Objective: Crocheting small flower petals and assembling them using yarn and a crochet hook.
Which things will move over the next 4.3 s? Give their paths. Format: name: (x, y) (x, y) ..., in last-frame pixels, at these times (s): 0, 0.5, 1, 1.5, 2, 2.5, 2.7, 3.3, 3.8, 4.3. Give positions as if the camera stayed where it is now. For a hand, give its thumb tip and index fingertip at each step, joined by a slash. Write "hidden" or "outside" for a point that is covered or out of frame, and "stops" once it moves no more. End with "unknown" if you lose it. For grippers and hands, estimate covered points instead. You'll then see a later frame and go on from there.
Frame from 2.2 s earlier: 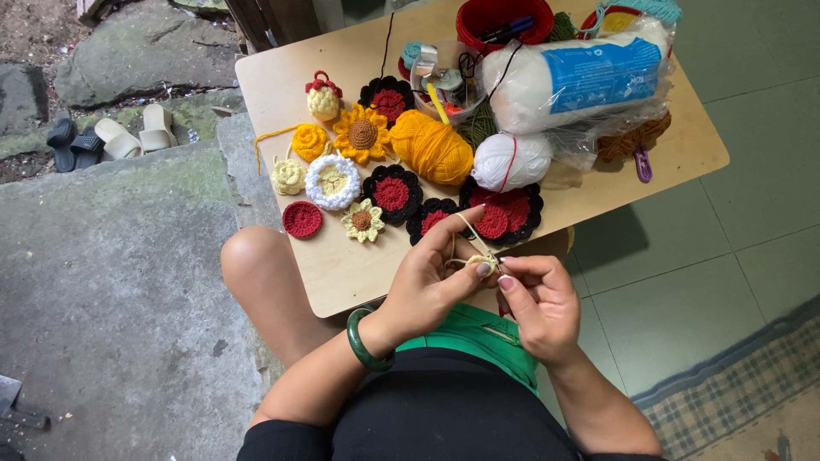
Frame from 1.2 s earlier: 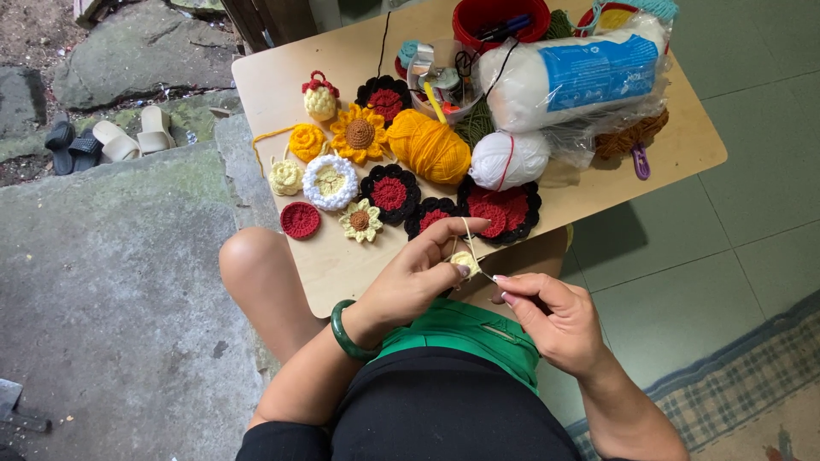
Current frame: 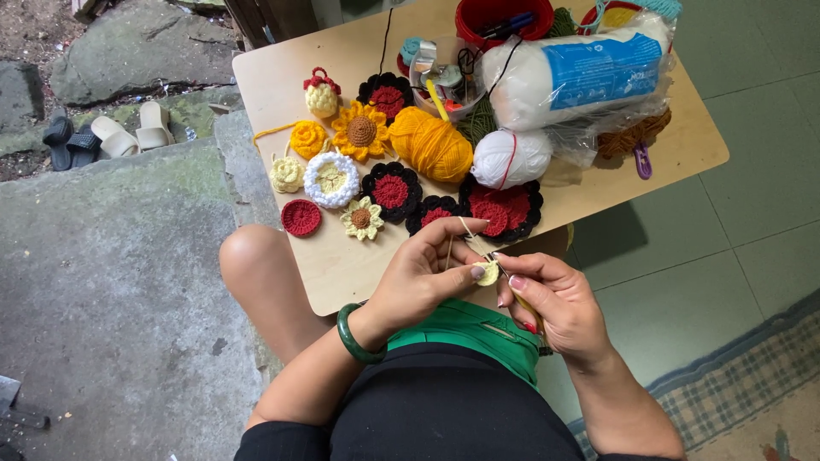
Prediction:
pale yellow crochet piece: (487, 271) (485, 273) (488, 274) (482, 274) (479, 276) (475, 266) (474, 263) (480, 253) stops
yellow-handled crochet hook: (519, 297) (521, 300) (521, 298) (508, 287) (495, 278) hidden hidden hidden hidden hidden
left hand: (485, 275)/(485, 224) (484, 274)/(490, 223) (486, 278)/(490, 223) (481, 276)/(484, 224) (480, 276)/(485, 230) (477, 269)/(478, 225) (476, 265)/(476, 222) (481, 257)/(475, 219) stops
right hand: (514, 281)/(498, 256) (515, 284)/(500, 260) (516, 287)/(502, 262) (516, 289)/(496, 271) (516, 293)/(488, 279) (511, 288)/(481, 271) (507, 282)/(479, 268) (503, 274)/(480, 259) (503, 274)/(486, 257) (497, 271)/(490, 253)

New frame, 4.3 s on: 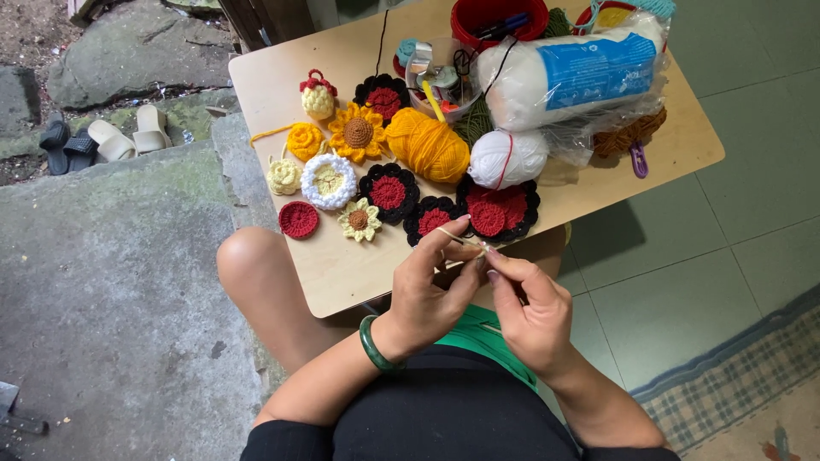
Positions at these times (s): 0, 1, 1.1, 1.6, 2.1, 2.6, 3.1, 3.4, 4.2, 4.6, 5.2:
pale yellow crochet piece: (482, 252) (474, 257) (472, 256) (478, 268) (487, 259) (477, 262) (470, 264) (471, 270) (486, 273) (485, 275) (483, 260)
yellow-handled crochet hook: hidden (493, 275) (497, 279) (516, 302) (507, 299) (501, 276) (499, 278) (499, 281) (523, 305) (516, 293) (502, 282)
left hand: (482, 262)/(467, 219) (467, 263)/(467, 201) (465, 262)/(468, 200) (479, 274)/(490, 217) (484, 269)/(505, 230) (483, 268)/(478, 208) (475, 268)/(482, 217) (474, 274)/(493, 225) (491, 278)/(498, 229) (486, 276)/(493, 232) (479, 264)/(487, 227)
right hand: (495, 272)/(487, 253) (500, 278)/(480, 259) (504, 280)/(480, 256) (509, 284)/(489, 256) (504, 270)/(492, 254) (502, 281)/(497, 268) (509, 292)/(498, 280) (509, 295)/(498, 288) (518, 292)/(498, 258) (516, 290)/(499, 266) (516, 285)/(486, 270)

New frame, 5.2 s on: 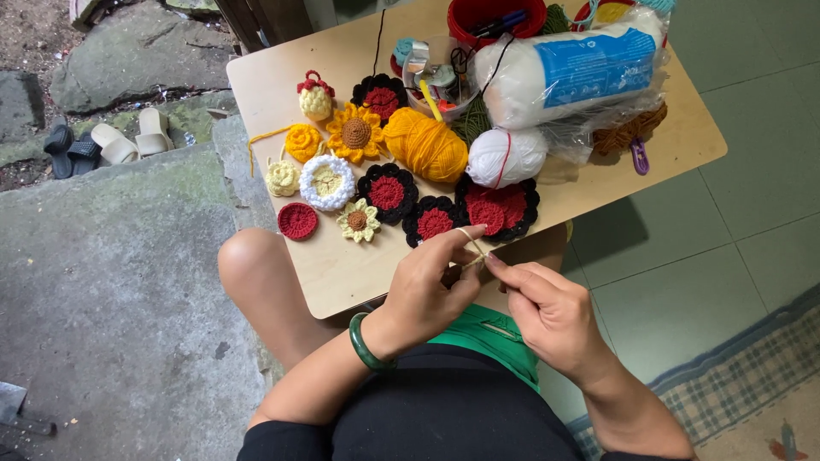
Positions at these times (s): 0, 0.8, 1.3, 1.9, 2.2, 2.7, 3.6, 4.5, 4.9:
pale yellow crochet piece: (480, 260) (482, 250) (487, 257) (478, 256) (480, 259) (479, 263) (477, 262) (479, 275) (490, 277)
yellow-handled crochet hook: (500, 282) hidden hidden hidden (504, 281) (505, 283) (502, 270) (516, 296) (517, 291)
left hand: (476, 264)/(484, 227) (477, 259)/(482, 227) (493, 267)/(481, 212) (475, 264)/(480, 213) (485, 262)/(498, 231) (488, 271)/(499, 233) (483, 268)/(485, 220) (484, 280)/(500, 237) (496, 283)/(500, 240)
right hand: (514, 285)/(484, 270) (509, 272)/(483, 253) (504, 277)/(498, 256) (511, 281)/(485, 258) (513, 287)/(489, 262) (510, 287)/(492, 259) (509, 282)/(502, 272) (520, 296)/(506, 278) (518, 286)/(501, 260)

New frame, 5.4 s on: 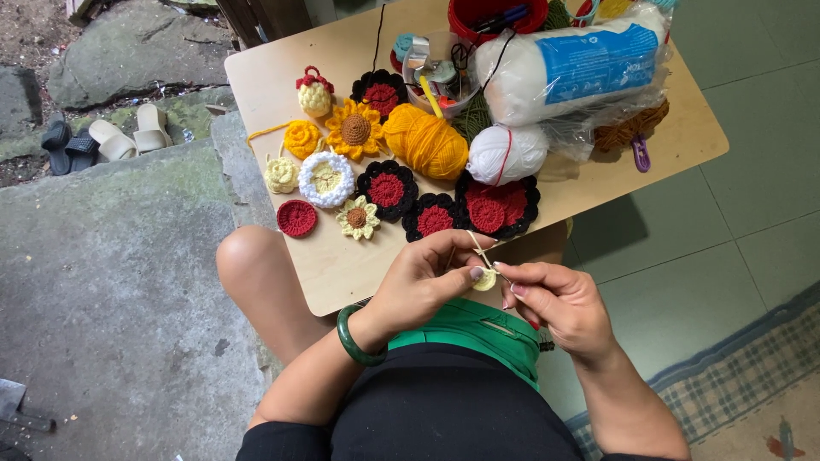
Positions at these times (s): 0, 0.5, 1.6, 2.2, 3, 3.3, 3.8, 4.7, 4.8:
pale yellow crochet piece: (484, 278) (482, 276) (480, 272) (482, 258) (477, 250) (480, 246) (477, 241) (478, 264) (480, 265)
yellow-handled crochet hook: (515, 293) (501, 281) (496, 277) (506, 284) (495, 277) (499, 283) (504, 293) (506, 285) (509, 285)
left hand: (483, 275)/(493, 243) (481, 271)/(490, 241) (482, 274)/(486, 236) (478, 266)/(486, 238) (472, 252)/(481, 232) (470, 250)/(478, 238) (472, 249)/(469, 230) (477, 263)/(473, 217) (479, 267)/(472, 219)
right hand: (516, 289)/(500, 268) (519, 294)/(492, 272) (515, 291)/(486, 273) (505, 284)/(488, 269) (496, 273)/(481, 251) (494, 264)/(476, 250) (493, 268)/(483, 245) (507, 281)/(491, 257) (509, 281)/(493, 256)

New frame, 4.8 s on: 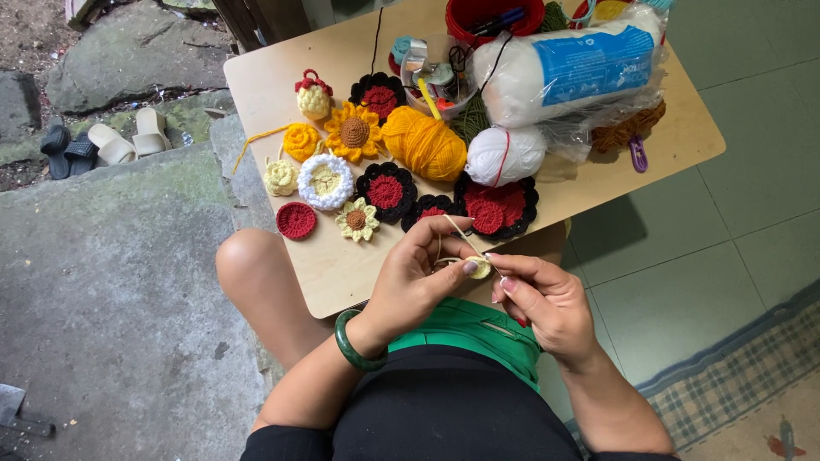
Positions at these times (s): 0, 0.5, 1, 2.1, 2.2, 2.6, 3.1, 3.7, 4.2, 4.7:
pale yellow crochet piece: (478, 266) (470, 268) (472, 257) (473, 244) (471, 242) (477, 245) (481, 250) (473, 254) stops
yellow-handled crochet hook: (507, 286) (501, 283) (495, 280) hidden hidden (484, 261) (490, 267) (496, 275) stops
left hand: (477, 268)/(470, 221) (471, 266)/(464, 225) (471, 267)/(476, 244) (463, 244)/(471, 237) (461, 244)/(468, 240) (470, 253)/(456, 207) (484, 263)/(467, 199) (464, 261)/(474, 207) (473, 264)/(488, 219) (473, 261)/(485, 223)
right hand: (507, 282)/(491, 257) (504, 280)/(475, 266) (501, 282)/(481, 271) (490, 259)/(474, 243) (485, 262)/(473, 241) (487, 262)/(480, 245) (490, 263)/(483, 253) (498, 277)/(478, 265) (507, 278)/(484, 270) (512, 273)/(491, 270)

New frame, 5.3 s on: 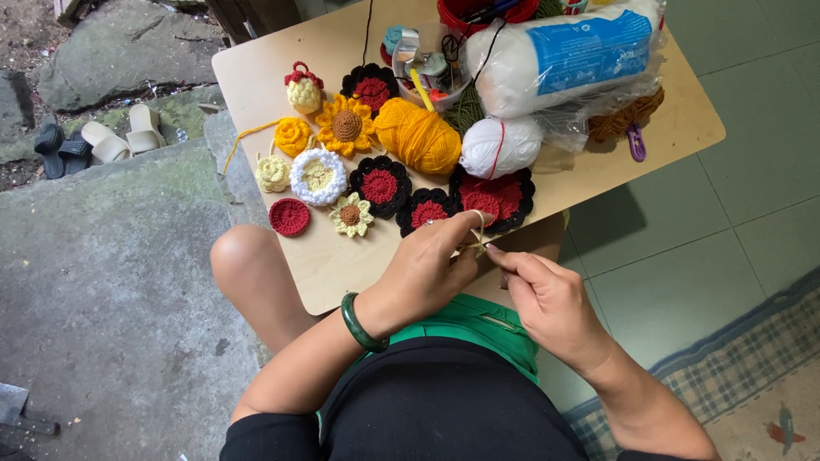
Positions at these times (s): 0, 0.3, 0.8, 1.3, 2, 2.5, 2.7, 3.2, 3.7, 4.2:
pale yellow crochet piece: (475, 247) (476, 247) (479, 256) (494, 252) (480, 259) (470, 263) (470, 261) (468, 262) (472, 268) (480, 264)
yellow-handled crochet hook: (497, 261) (509, 269) (520, 292) (515, 287) (502, 266) (497, 271) (506, 280) (498, 274) (520, 298) (519, 292)
left hand: (471, 253)/(485, 221) (471, 250)/(488, 217) (479, 263)/(491, 214) (491, 262)/(503, 234) (481, 264)/(474, 202) (473, 264)/(477, 210) (474, 263)/(478, 209) (477, 271)/(482, 209) (479, 275)/(490, 215) (482, 276)/(479, 210)
right hand: (513, 267)/(491, 268) (511, 266)/(493, 258) (509, 270)/(491, 246) (509, 262)/(499, 246) (507, 272)/(499, 261) (509, 282)/(492, 274) (515, 284)/(498, 279) (507, 283)/(493, 274) (514, 283)/(496, 263) (514, 274)/(495, 250)

